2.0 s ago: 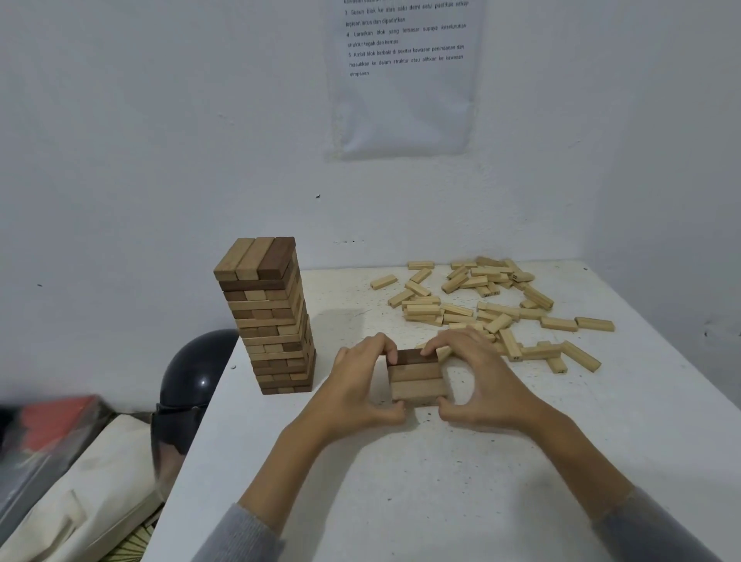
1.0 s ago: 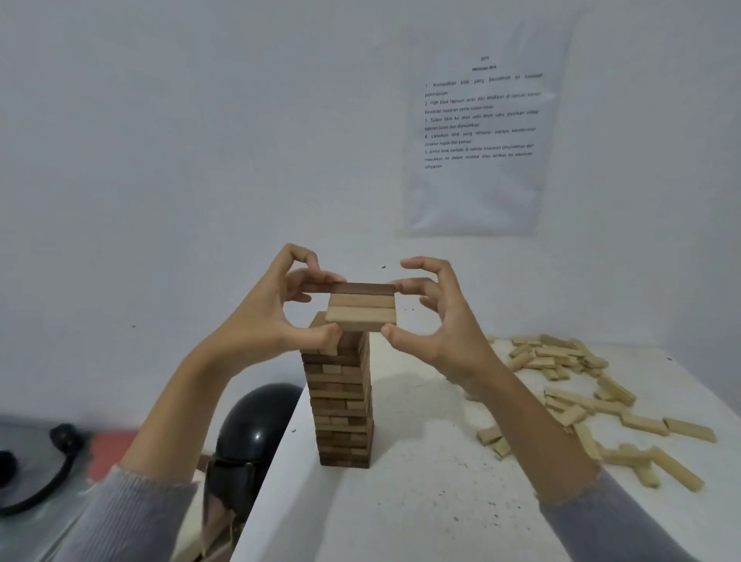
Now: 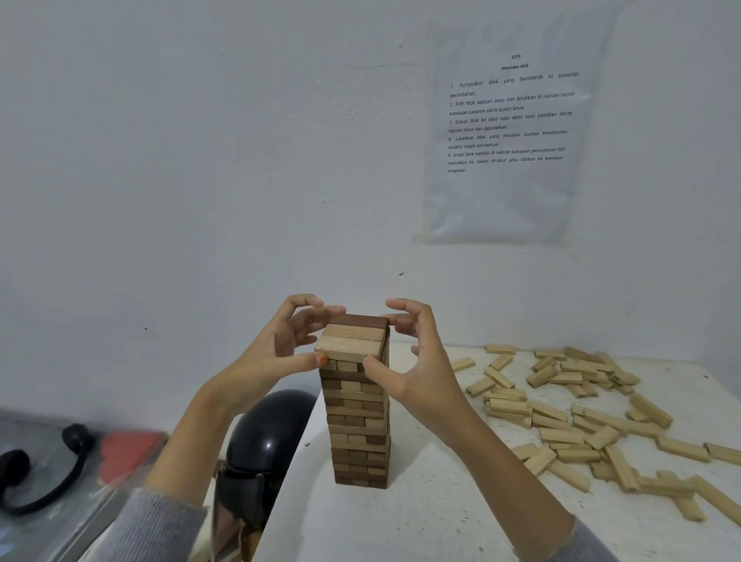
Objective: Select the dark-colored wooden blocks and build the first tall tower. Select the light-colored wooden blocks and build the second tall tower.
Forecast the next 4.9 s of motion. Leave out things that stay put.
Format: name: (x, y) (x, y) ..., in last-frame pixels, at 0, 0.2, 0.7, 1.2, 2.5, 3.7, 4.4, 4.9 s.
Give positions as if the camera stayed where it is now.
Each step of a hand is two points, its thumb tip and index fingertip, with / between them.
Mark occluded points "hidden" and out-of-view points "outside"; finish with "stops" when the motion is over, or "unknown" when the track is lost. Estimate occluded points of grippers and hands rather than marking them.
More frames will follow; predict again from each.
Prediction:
pile of light wooden blocks: (581, 417) (581, 417) (581, 417) (581, 417) (581, 417) (564, 429) (571, 434) (584, 442)
left hand: (340, 358)/(330, 305) (293, 312)/(308, 284) (314, 314)/(346, 311) (313, 316)/(346, 309) (541, 368)/(553, 352) (526, 370)/(527, 361) (540, 387)/(529, 367) (574, 417)/(556, 383)
right hand: (360, 363)/(385, 300) (370, 353)/(396, 293) (379, 323)/(366, 313) (374, 319)/(372, 308) (552, 377)/(537, 354) (549, 366)/(535, 363) (589, 371)/(579, 384) (590, 391)/(571, 376)

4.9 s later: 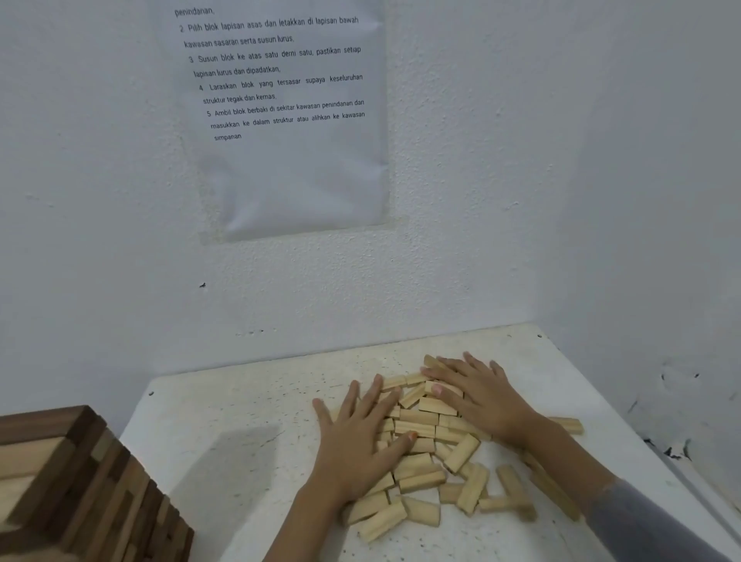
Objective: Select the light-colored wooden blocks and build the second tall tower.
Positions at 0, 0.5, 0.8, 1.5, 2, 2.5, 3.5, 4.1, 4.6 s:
pile of light wooden blocks: (434, 443) (462, 473) (472, 479) (479, 481) (472, 480) (493, 513) outside stops
left hand: (414, 430)/(403, 384) (442, 463)/(428, 404) (453, 475)/(432, 409) (453, 475)/(431, 402) (452, 475)/(436, 411) (479, 512)/(456, 432) outside outside outside
right hand: (434, 387)/(420, 368) (487, 421)/(466, 392) (473, 407)/(467, 367) (520, 393)/(515, 368) (459, 416)/(451, 387) (500, 465)/(483, 415) outside outside outside/(525, 539)

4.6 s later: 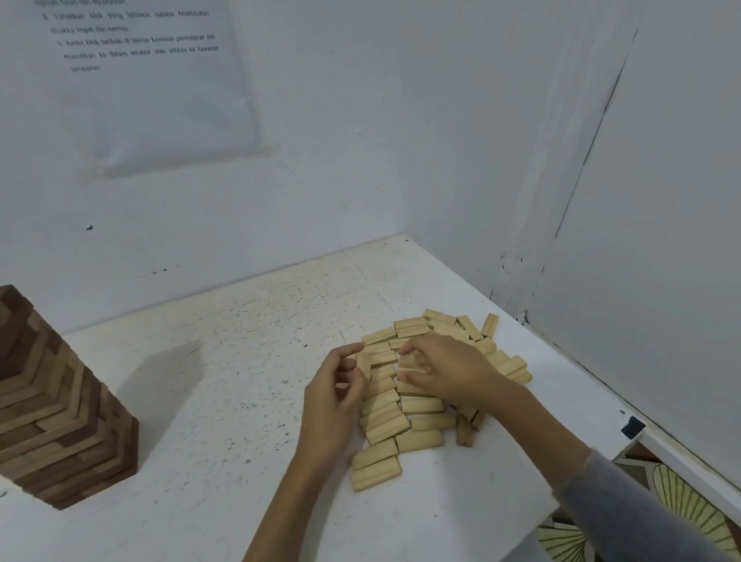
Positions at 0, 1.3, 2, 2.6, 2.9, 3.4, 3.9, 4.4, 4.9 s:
row of three light wooden blocks: hidden (261, 461) (261, 469) (252, 453) (243, 423) (242, 395) stops
left hand: (358, 370)/(368, 348) (236, 471)/(238, 437) (252, 493)/(253, 470) (253, 482)/(256, 475) (238, 445)/(238, 447) (236, 416)/(240, 413) (235, 412)/(239, 409) (336, 388)/(338, 386) (384, 397)/(383, 372)
right hand: (396, 367)/(396, 347) (256, 433)/(266, 445) (275, 442)/(265, 433) (259, 471)/(266, 474) (253, 440)/(255, 445) (252, 414)/(250, 413) (256, 408)/(251, 405) (372, 372)/(365, 363) (403, 383)/(397, 357)

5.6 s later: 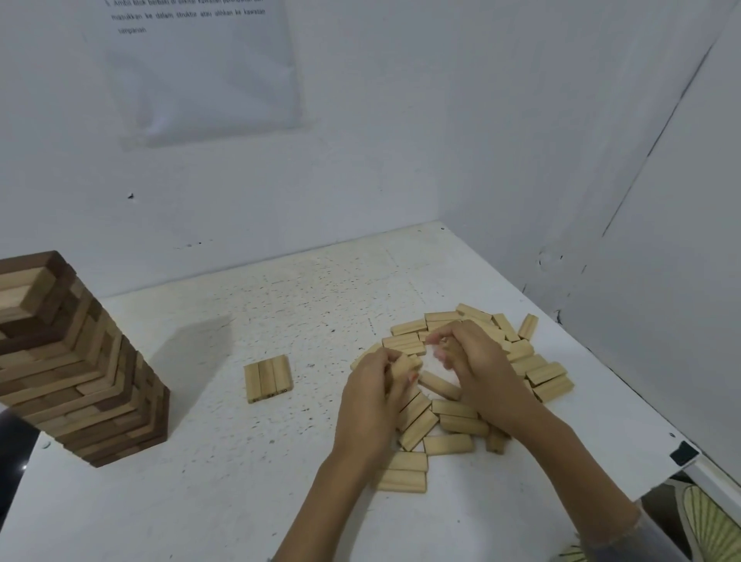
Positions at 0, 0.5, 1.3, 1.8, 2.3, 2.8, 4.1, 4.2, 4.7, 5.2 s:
row of three light wooden blocks: hidden hidden (291, 441) (288, 451) (297, 445) (292, 451) (297, 448) (296, 447) (277, 419) (257, 374)
left hand: (416, 363)/(412, 365) (381, 353)/(392, 361) (264, 429)/(270, 415) (246, 438)/(253, 422) (258, 450)/(265, 418) (279, 459)/(259, 411) (288, 484)/(289, 446) (288, 482)/(287, 452) (276, 448)/(252, 405) (257, 399)/(234, 363)
right hand: (439, 346)/(424, 347) (409, 359)/(410, 346) (290, 420)/(280, 418) (317, 397)/(298, 385) (310, 410)/(304, 391) (297, 477)/(268, 409) (309, 466)/(305, 443) (311, 470)/(304, 446) (298, 438)/(288, 391) (272, 389)/(272, 344)

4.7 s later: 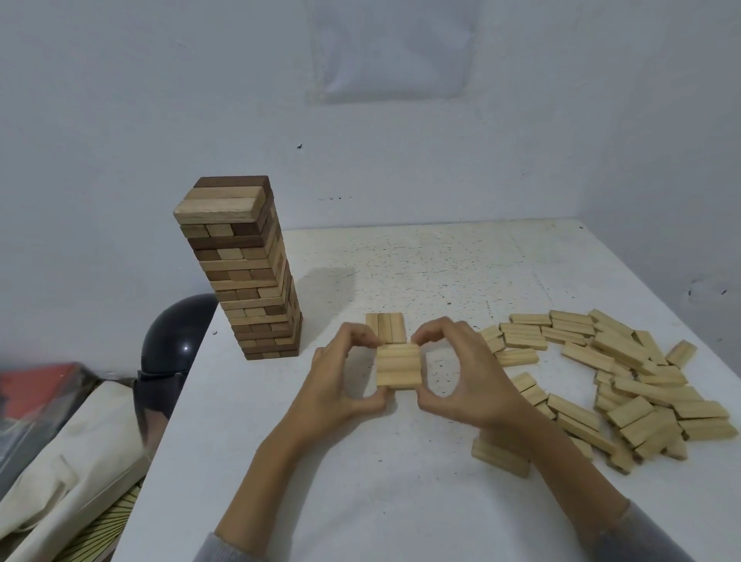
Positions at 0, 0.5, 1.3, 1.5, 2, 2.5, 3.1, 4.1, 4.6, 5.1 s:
row of three light wooden blocks: (398, 365) (381, 322) (386, 324) stops
left hand: (393, 389)/(381, 345) (377, 344)/(367, 306) (371, 328)/(351, 289) (366, 342)/(354, 293) (363, 342)/(356, 297) (385, 335)/(382, 304) (530, 388)/(523, 357) (473, 375)/(473, 348) (451, 386)/(455, 364) (406, 426)/(412, 392)
right hand: (414, 387)/(413, 342) (393, 339)/(400, 299) (405, 338)/(409, 289) (406, 344)/(412, 296) (402, 337)/(415, 324) (432, 320)/(425, 295) (520, 391)/(527, 365) (529, 361)/(504, 353) (506, 364)/(514, 353) (427, 424)/(429, 398)

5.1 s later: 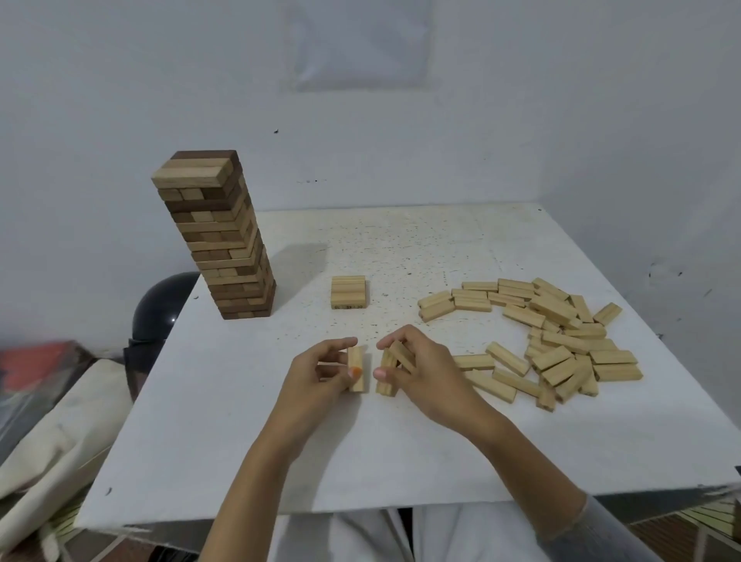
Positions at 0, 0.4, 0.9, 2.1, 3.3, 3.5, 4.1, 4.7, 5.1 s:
row of three light wooden blocks: (377, 369) (368, 378) (369, 377) (372, 375) (349, 280) stops
left hand: (357, 367)/(362, 339) (346, 375)/(349, 347) (353, 395)/(350, 343) (368, 397)/(361, 337) (346, 296)/(339, 245) (347, 296)/(341, 249) (346, 297)/(342, 251) (346, 300)/(346, 255) (334, 267)/(324, 239)
right hand: (374, 364)/(377, 344) (370, 341)/(364, 331) (388, 348)/(377, 339) (378, 397)/(366, 332) (352, 301)/(359, 240) (354, 300)/(359, 240) (351, 300)/(353, 248) (350, 302)/(350, 250) (361, 279)/(365, 246)

